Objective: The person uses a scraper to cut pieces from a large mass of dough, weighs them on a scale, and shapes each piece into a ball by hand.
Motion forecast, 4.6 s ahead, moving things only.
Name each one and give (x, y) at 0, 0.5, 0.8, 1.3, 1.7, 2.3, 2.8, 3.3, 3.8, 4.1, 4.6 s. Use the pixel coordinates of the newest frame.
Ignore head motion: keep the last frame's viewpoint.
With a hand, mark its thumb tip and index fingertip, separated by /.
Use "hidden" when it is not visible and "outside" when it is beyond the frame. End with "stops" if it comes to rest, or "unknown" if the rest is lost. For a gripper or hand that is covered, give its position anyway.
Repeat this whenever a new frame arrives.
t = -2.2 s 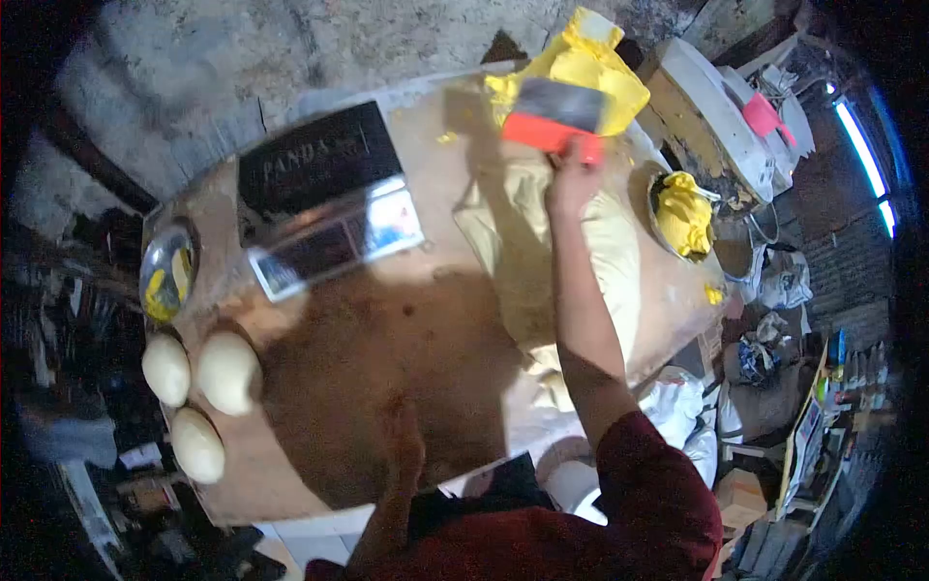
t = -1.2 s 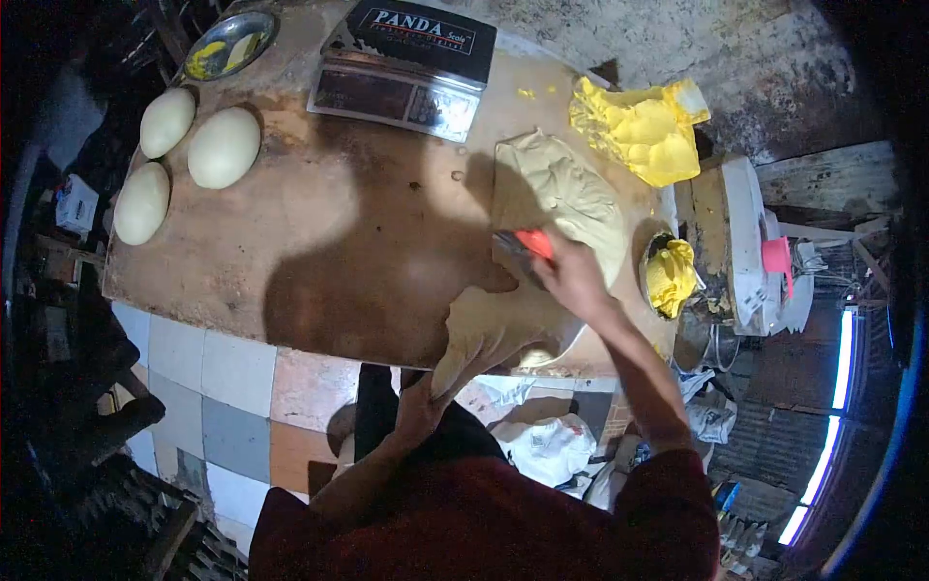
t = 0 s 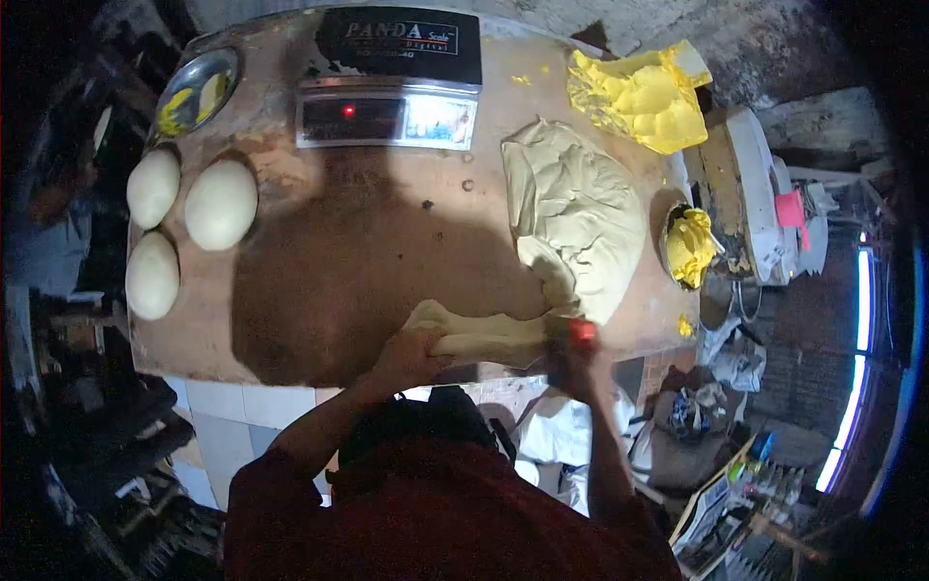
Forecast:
dough scraper with red handle: (575, 337) (478, 297) (712, 183) (648, 405) (558, 403) (572, 345) (572, 309) (556, 225) (322, 26) outside (701, 365)
portion of pale dough: (476, 334) (417, 313) (322, 58) (423, 31) (401, 38) stops
left hand: (454, 363)/(446, 341) (364, 298)/(365, 289) (288, 9)/(291, 15) (396, 25)/(391, 1) (442, 199)/(417, 188) (496, 358)/(492, 342) (401, 105)/(394, 97) (370, 33)/(374, 20) (339, 196)/(354, 192) (372, 316)/(394, 292) (594, 282)/(608, 268)
right hand: (575, 334)/(584, 323) (459, 283)/(453, 272) (717, 141)/(735, 167) (675, 401)/(687, 399) (581, 422)/(577, 411) (578, 385)/(589, 366) (572, 315)/(587, 303) (542, 203)/(569, 193) (321, 17)/(329, 7) outside (717, 381)/(720, 378)

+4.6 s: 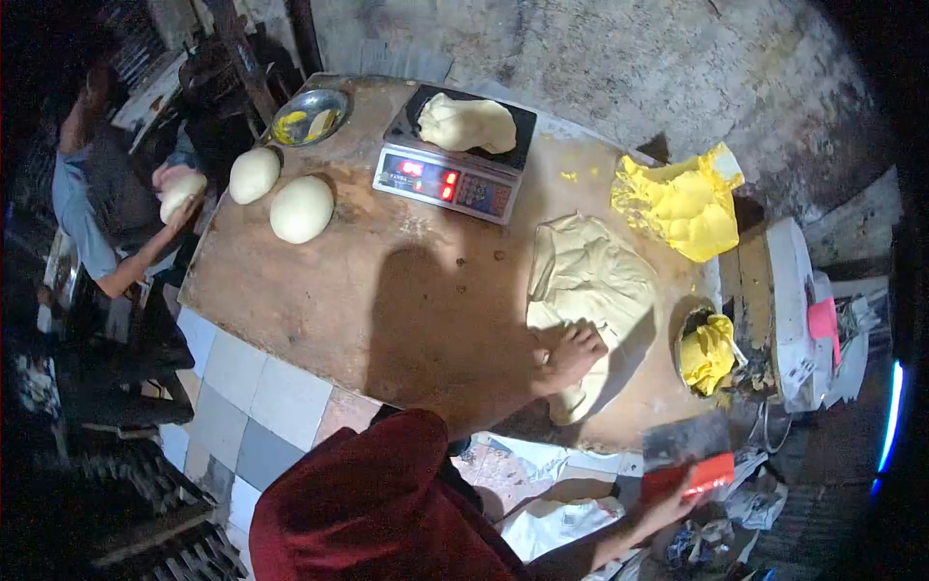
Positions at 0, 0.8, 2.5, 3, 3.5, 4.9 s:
dough scraper with red handle: (687, 459) (579, 360) (516, 334) stops
portion of pale dough: (466, 123) (466, 123) (593, 110) (353, 356) (405, 294) (393, 229)
left hand: (588, 357)/(605, 345) (487, 205)/(478, 191) (433, 143)/(431, 133) (278, 354)/(288, 353) (414, 277)/(426, 258) (390, 187)/(401, 177)
right hand: (693, 464)/(700, 466) (574, 327)/(585, 326) (521, 107)/(537, 103) (342, 336)/(353, 314) (429, 299)/(467, 284) (408, 220)/(424, 211)

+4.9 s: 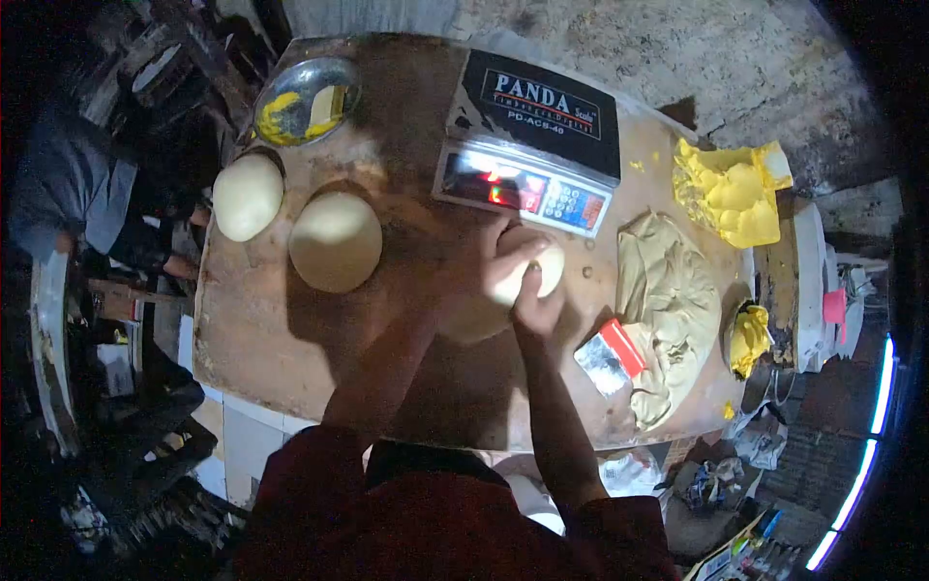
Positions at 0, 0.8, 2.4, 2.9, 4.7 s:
portion of pale dough: (505, 285) (492, 362) (430, 388) (402, 378) (304, 391)
left hand: (539, 262)/(542, 238) (538, 355)/(525, 327) (414, 353)/(419, 352) (366, 370)/(369, 357) (249, 404)/(268, 380)
right hand: (530, 277)/(539, 256) (557, 424)/(581, 397) (452, 373)/(459, 355) (371, 342)/(368, 345) (369, 341)/(370, 323)

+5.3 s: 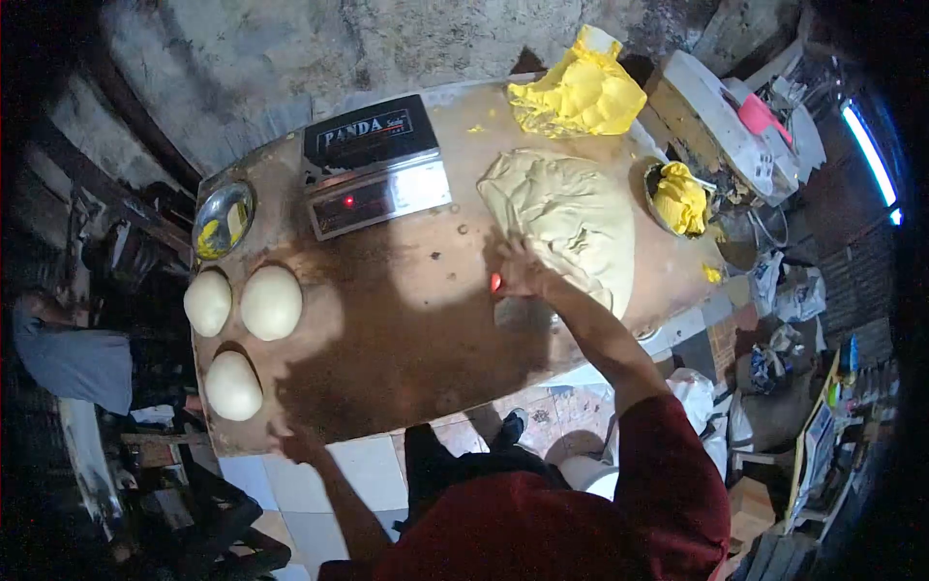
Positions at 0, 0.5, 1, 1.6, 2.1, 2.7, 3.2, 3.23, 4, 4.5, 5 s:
dough scraper with red handle: (507, 298) (591, 400) (525, 224) (532, 243) (652, 250) (570, 243) (439, 249) (425, 241) (658, 308) (683, 351) (684, 314)
large mass of dough: (566, 225) (566, 225) (571, 219) (574, 226) (574, 226) (574, 226) (574, 226) (574, 226) (574, 226) (574, 226) (583, 193)
portion of pale dough: hidden hidden (512, 282) (475, 352) (471, 286) (451, 283) (405, 277) (394, 272) (358, 125) (357, 133) (357, 133)
left hand: (289, 417)/(279, 425) (513, 181)/(489, 170) (538, 278)/(525, 288) (461, 397)/(449, 391) (553, 233)/(524, 232) (425, 309)/(432, 297) (382, 254)/(368, 253) (377, 248)/(363, 245) (364, 134)/(354, 114) (599, 323)/(580, 306) (591, 121)/(591, 125)
right hand: (498, 297)/(499, 266) (610, 386)/(598, 383) (529, 218)/(529, 209) (546, 251)/(541, 235) (662, 242)/(657, 250) (557, 249)/(560, 245) (427, 243)/(429, 233) (413, 235)/(415, 223) (672, 294)/(681, 290) (698, 342)/(699, 340) (704, 311)/(702, 303)

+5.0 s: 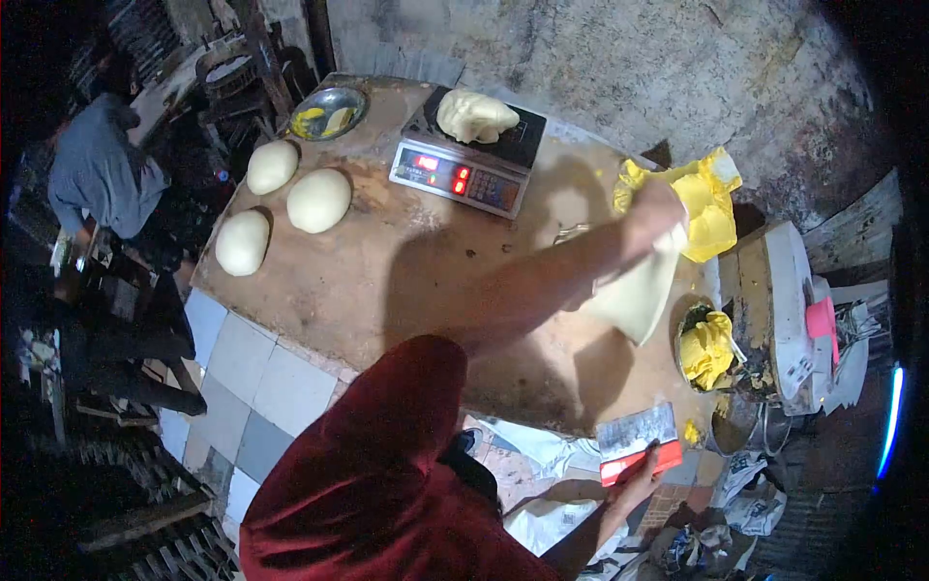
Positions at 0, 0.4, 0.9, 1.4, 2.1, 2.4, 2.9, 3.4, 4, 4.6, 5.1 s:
dough scraper with red handle: (639, 443) (620, 434) (476, 282) (541, 266) (596, 468) (557, 427) (526, 257) (563, 332) (525, 327) (524, 254) (581, 403)
large mass of dough: (624, 283) (591, 288) stops
left hand: (661, 218)/(660, 222) (472, 307)/(468, 307) (454, 308)/(453, 308) (475, 111)/(472, 100) (504, 318)/(495, 301) (475, 309)/(472, 297) (446, 244)/(451, 247) (488, 247)/(482, 229) (487, 318)/(483, 312) (476, 114)/(467, 99) (510, 330)/(499, 301)
right hand: (656, 450)/(661, 444) (635, 435)/(635, 432) (475, 272)/(483, 276) (552, 255)/(564, 255) (613, 469)/(620, 467) (568, 425)/(575, 424) (518, 248)/(532, 252) (574, 317)/(587, 317) (530, 315)/(539, 315) (534, 234)/(546, 235) (599, 401)/(609, 402)

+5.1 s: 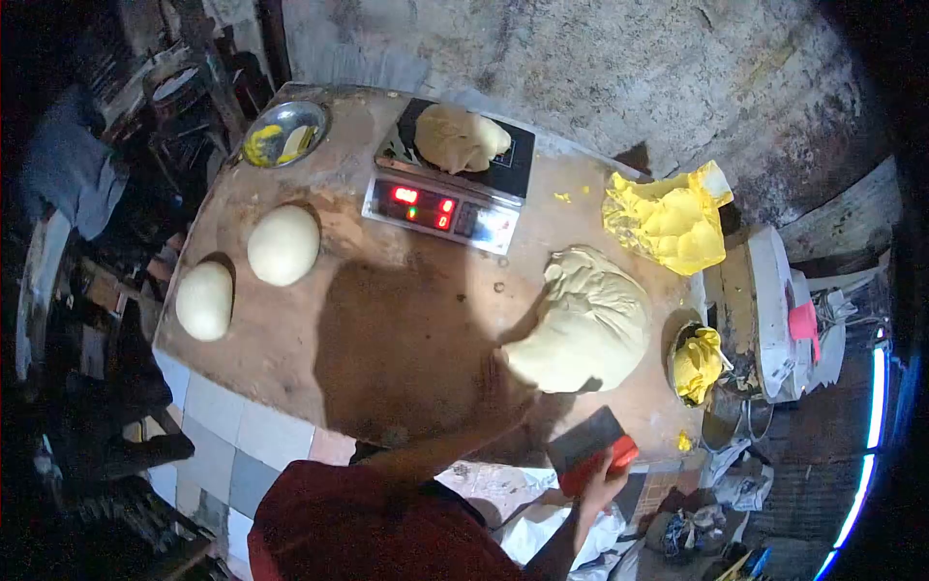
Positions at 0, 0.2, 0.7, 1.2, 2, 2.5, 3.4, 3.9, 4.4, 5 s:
dough scraper with red handle: (591, 450) (601, 501) (593, 424) (489, 356) (602, 422) (641, 401) stops
portion of pale dough: (460, 138) (460, 138) (460, 138) (460, 138) (460, 138) (460, 138) (475, 143) (765, 80) (416, 411) (440, 329)
left hand: (513, 382)/(501, 358) (598, 345)/(554, 318) (544, 344)/(531, 326) (462, 374)/(456, 371) (471, 398)/(481, 382) (387, 358)/(389, 350) (425, 169)/(409, 135) (440, 173)/(426, 143) (292, 431)/(305, 424) (457, 280)/(461, 274)
right hand: (610, 451)/(618, 448) (623, 498)/(627, 495) (612, 432)/(612, 428) (499, 367)/(505, 364) (618, 417)/(617, 418) (584, 341)/(597, 331) (501, 120)/(495, 111) unknown

